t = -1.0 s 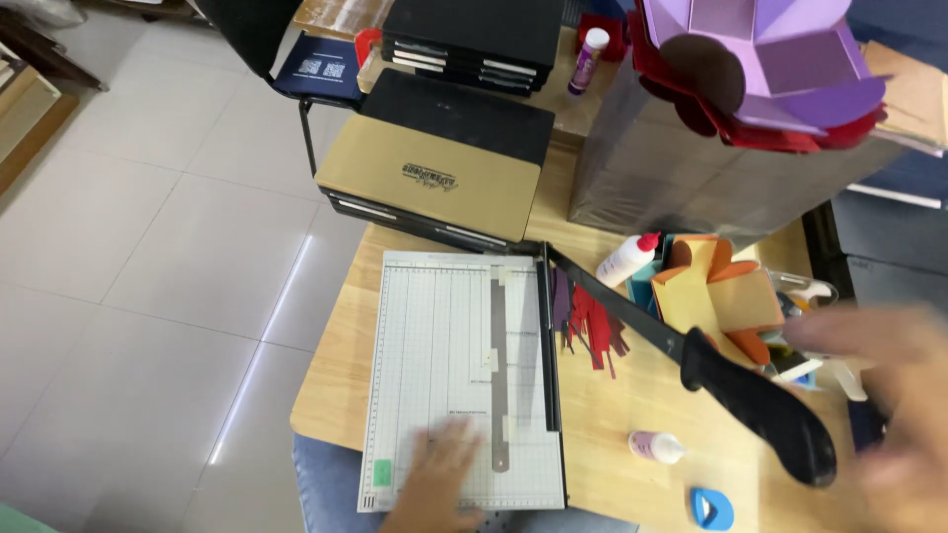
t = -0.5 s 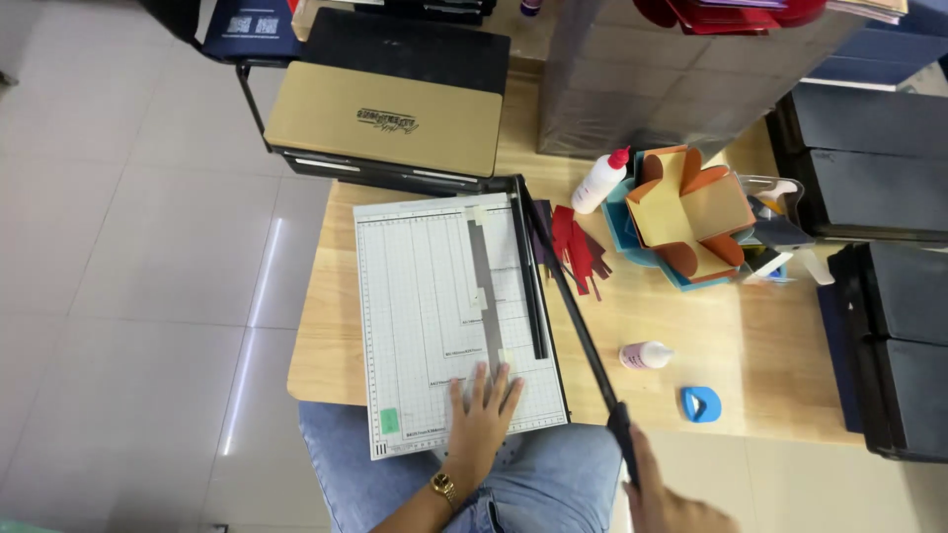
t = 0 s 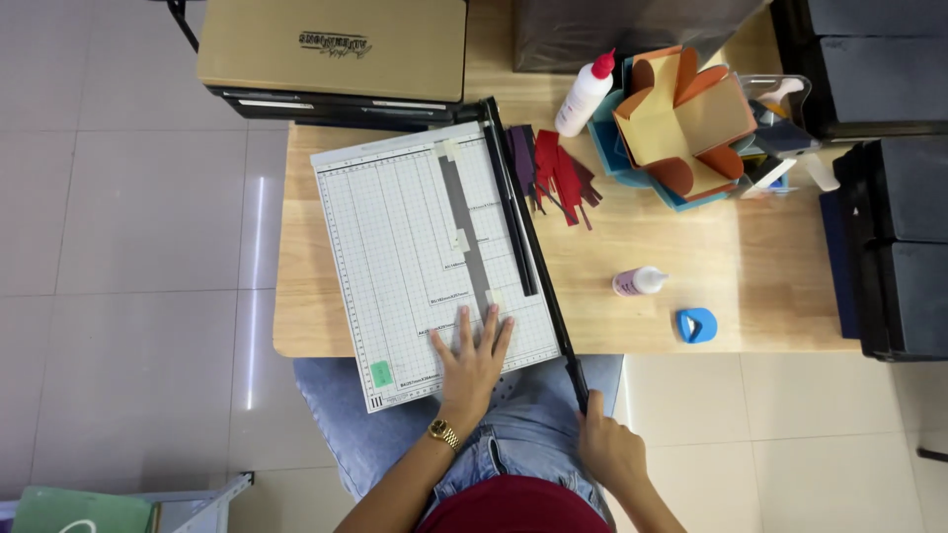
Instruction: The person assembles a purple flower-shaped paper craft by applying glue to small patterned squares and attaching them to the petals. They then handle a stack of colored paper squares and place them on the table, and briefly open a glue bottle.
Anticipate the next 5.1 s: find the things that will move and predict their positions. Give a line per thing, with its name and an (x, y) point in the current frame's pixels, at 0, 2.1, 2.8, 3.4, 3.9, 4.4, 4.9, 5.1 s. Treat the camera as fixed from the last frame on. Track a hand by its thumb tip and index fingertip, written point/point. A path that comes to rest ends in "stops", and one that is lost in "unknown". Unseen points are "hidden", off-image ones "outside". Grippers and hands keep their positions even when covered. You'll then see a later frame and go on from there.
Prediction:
guillotine paper cutter: (432, 262) (382, 287) (385, 275) (377, 274) stops
small glue bottle with purple label: (638, 281) (638, 281) (641, 309) (532, 262) (532, 262) (550, 275) (627, 432) (634, 474)
left hand: (482, 353)/(511, 318) (426, 412)/(438, 355) (444, 391)/(432, 333) (422, 358)/(416, 324) (488, 325)/(455, 278) (569, 288)/(545, 258) (647, 467)/(636, 410) (658, 515)/(637, 459)
right hand: (578, 419)/(594, 405) (472, 456)/(500, 416) (607, 301)/(620, 290) (548, 303)/(553, 265) (708, 234)/(709, 231) (689, 276)/(688, 267) (724, 403)/(713, 393) (719, 449)/(694, 437)

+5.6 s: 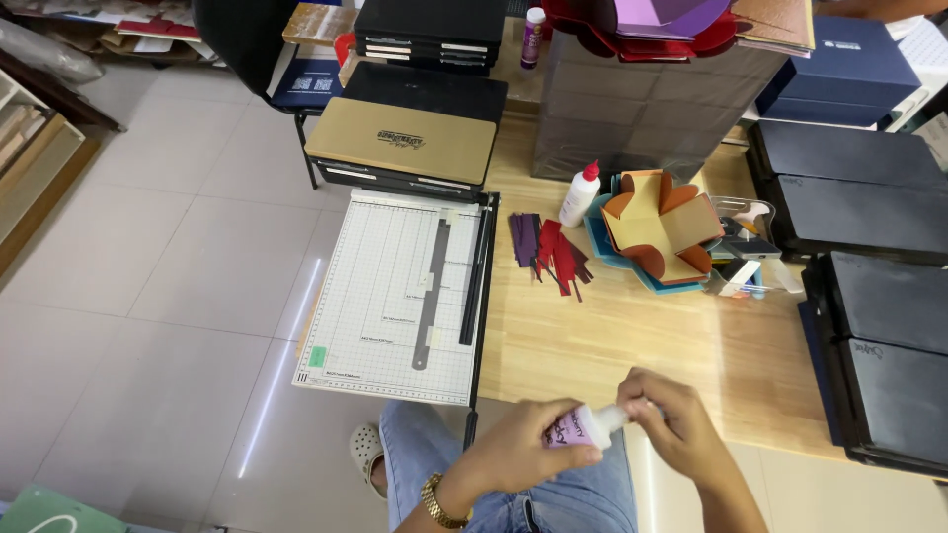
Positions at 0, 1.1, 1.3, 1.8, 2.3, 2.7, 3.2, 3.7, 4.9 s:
small glue bottle with purple label: (581, 428) (488, 362) (498, 300) (527, 191) stops
blue corner punch: hidden (672, 394) (621, 382) (578, 360) (584, 351) (608, 352) (695, 404) (528, 365) (527, 326)
bunch of red and purple paper strips: (547, 250) (547, 250) (547, 250) (547, 250) (564, 255) (566, 287) (659, 340) (657, 341) (793, 386)
left hand: (599, 455)/(588, 437) (506, 371)/(490, 342) (514, 313)/(502, 283) (536, 197)/(527, 177) (591, 259)/(541, 217) (582, 297)/(579, 269) (672, 356)/(662, 313) (524, 336)/(532, 344) (547, 344)/(524, 306)
right hand: (625, 401)/(621, 409) (658, 396)/(685, 379) (616, 381)/(634, 361) (560, 354)/(588, 332) (568, 348)/(590, 331) (597, 348)/(615, 334) (695, 394)/(709, 391) (594, 343)/(631, 321) (664, 281)/(661, 277)

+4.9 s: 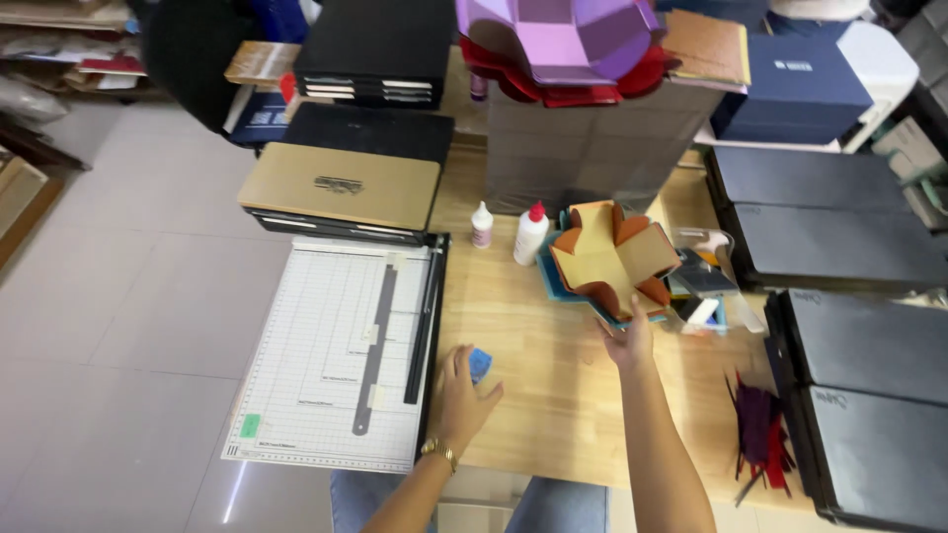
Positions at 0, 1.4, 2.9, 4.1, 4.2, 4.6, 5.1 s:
small glue bottle with purple label: (481, 227) (481, 227) (481, 227) (481, 227) (481, 227) (481, 210) (498, 351)
blue corner punch: (478, 364) (482, 354) (389, 397) stops
stack of orange and teal paper boxes: (610, 262) (335, 326) (334, 317) stops
left hand: (499, 383)/(474, 344) (306, 384)/(305, 374) (369, 444)/(375, 432) (477, 334)/(483, 328) (490, 275)/(488, 262) (489, 205)/(485, 203) (496, 325)/(499, 322)
right hand: (624, 307)/(623, 301) (476, 371)/(501, 334) (607, 375)/(643, 355) (590, 306)/(592, 302) (593, 304)/(593, 301) (592, 302)/(590, 297) (545, 327)/(535, 321)

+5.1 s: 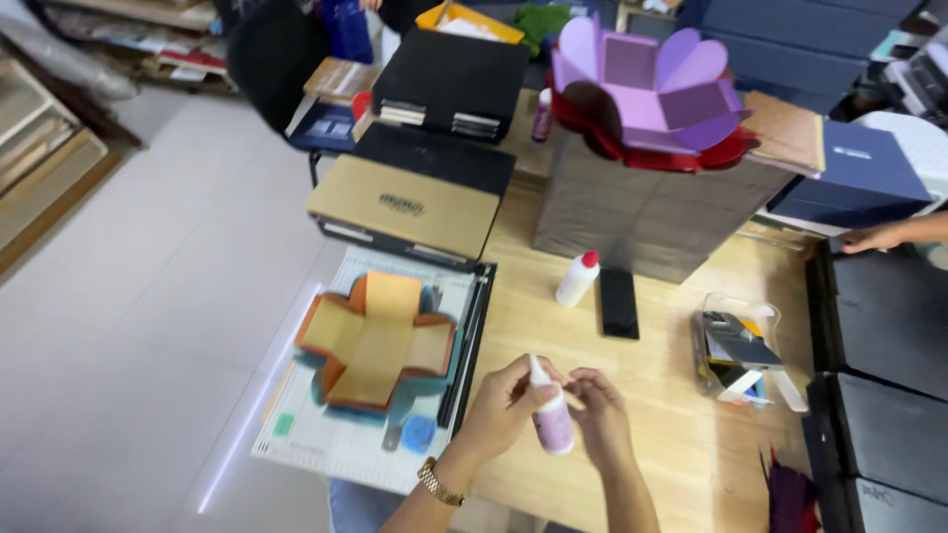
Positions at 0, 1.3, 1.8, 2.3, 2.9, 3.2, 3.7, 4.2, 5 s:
small glue bottle with purple label: (550, 413) outside outside outside outside outside outside outside outside
left hand: (555, 387)/(557, 384) outside/(544, 513) (486, 494)/(496, 500) (474, 495)/(486, 506) (475, 514)/outside outside outside outside outside
right hand: (586, 389)/(576, 381) (563, 512)/(565, 501) outside/(570, 530) outside outside outside outside outside outside

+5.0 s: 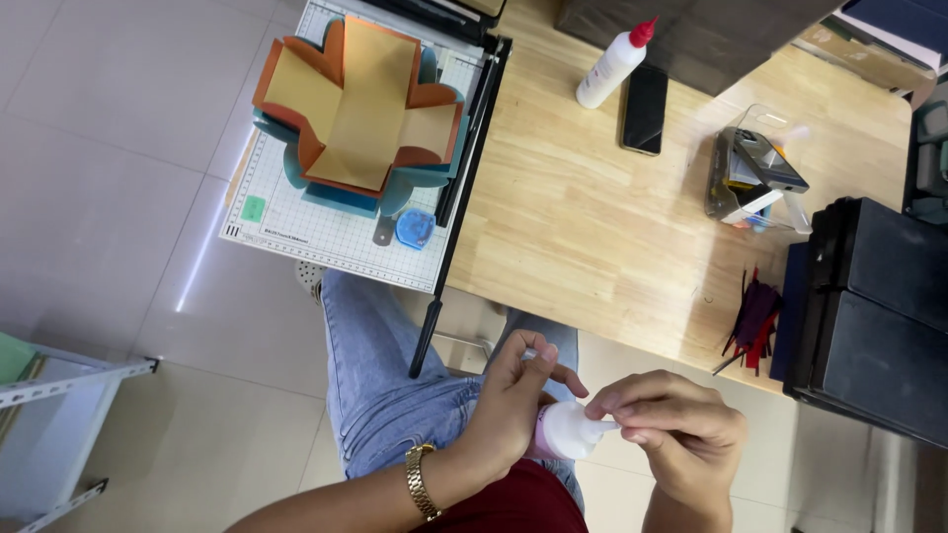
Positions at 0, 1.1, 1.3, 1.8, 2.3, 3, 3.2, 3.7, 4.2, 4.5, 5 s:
small glue bottle with purple label: (567, 431) (565, 481) (566, 484) (566, 487) (563, 487) (561, 479) (561, 481) (560, 472) (575, 372) (605, 357) (586, 365)
left hand: (551, 345)/(549, 361) (570, 405)/(571, 427) (574, 408)/(573, 430) (572, 409)/(574, 430) (567, 411)/(566, 433) (562, 418)/(558, 437) (562, 415)/(560, 433) (559, 400)/(558, 420) (545, 317)/(544, 327) (552, 301)/(541, 287) (558, 315)/(561, 271)
right hand: (629, 428)/(617, 421) (615, 429)/(605, 420) (615, 427)/(608, 422) (618, 432)/(610, 428) (604, 437)/(597, 424) (595, 425)/(585, 418) (598, 424)/(587, 414) (616, 397)/(594, 386) (560, 410)/(576, 354) (591, 387)/(616, 338) (579, 396)/(611, 343)

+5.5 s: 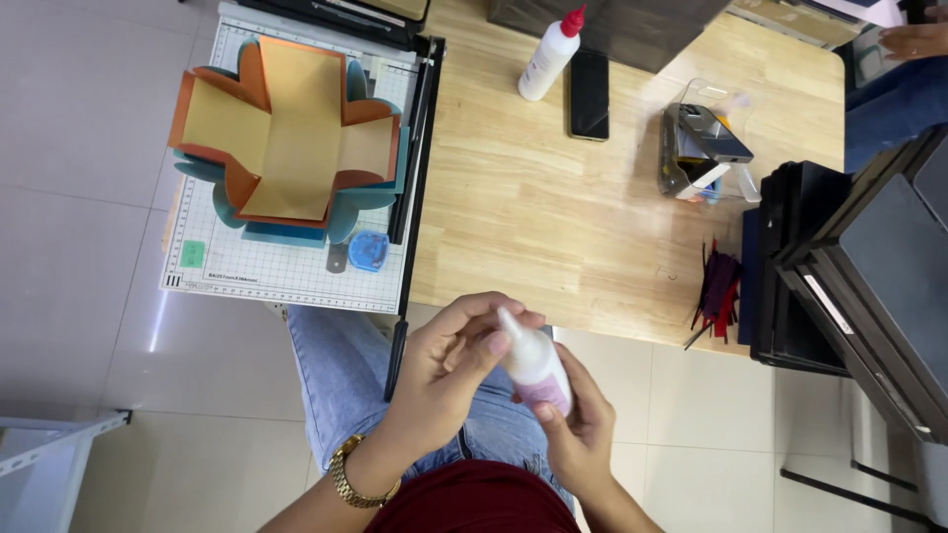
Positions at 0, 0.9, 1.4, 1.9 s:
small glue bottle with purple label: (536, 369) (533, 359) (736, 213) (839, 219)
left hand: (507, 338)/(520, 314) (498, 302)/(509, 293) (737, 194)/(714, 205) (838, 177)/(812, 186)

